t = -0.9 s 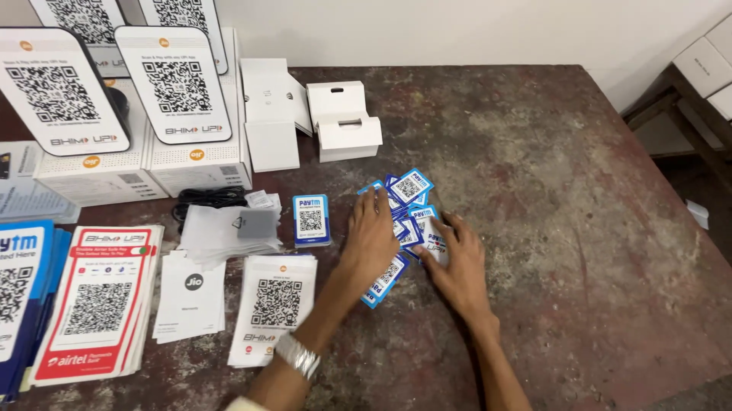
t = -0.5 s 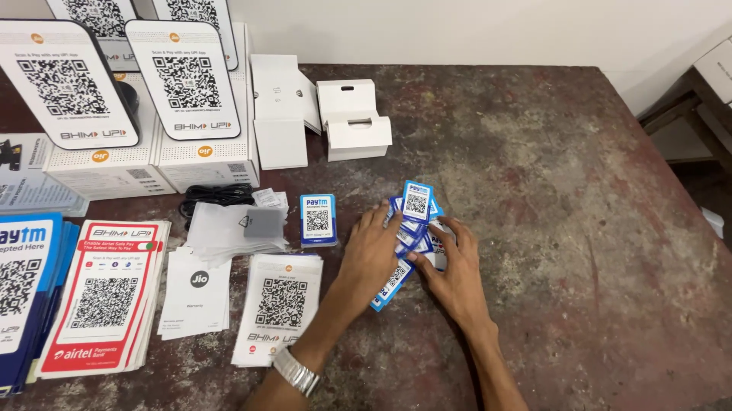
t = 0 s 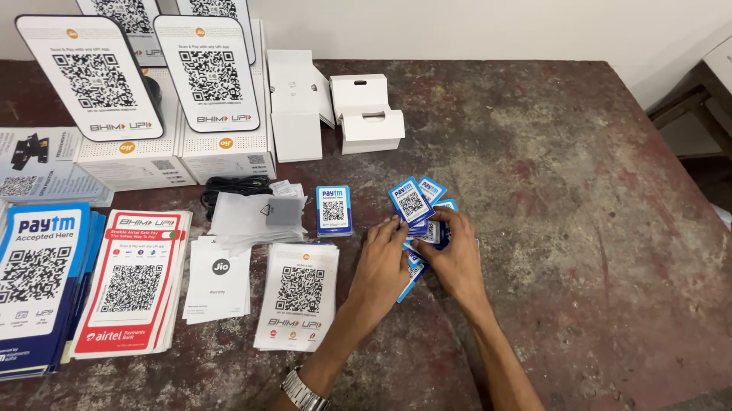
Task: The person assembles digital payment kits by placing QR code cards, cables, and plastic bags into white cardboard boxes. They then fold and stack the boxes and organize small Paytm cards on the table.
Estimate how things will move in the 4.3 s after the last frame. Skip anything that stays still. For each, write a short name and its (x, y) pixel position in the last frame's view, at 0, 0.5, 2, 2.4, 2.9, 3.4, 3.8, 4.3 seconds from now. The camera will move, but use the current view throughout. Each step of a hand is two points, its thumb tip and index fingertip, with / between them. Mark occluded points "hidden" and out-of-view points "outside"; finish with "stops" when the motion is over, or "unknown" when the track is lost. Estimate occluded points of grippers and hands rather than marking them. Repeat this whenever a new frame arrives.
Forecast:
bunch of small blue Paytm QR cards: (416, 219) (412, 216) (391, 241) (389, 243) (396, 259) (394, 259) (376, 278) (352, 213)
left hand: (399, 251)/(402, 224) (399, 248)/(384, 209) (371, 249)/(381, 241) (372, 248)/(377, 229) (388, 273)/(376, 227) (384, 258)/(382, 233) (368, 261)/(342, 218) (344, 246)/(317, 212)
right hand: (416, 243)/(436, 215) (426, 215)/(440, 204) (410, 246)/(410, 237) (400, 254)/(406, 238) (407, 259)/(411, 244) (400, 257)/(410, 235) (375, 324)/(366, 255) (355, 252)/(353, 184)

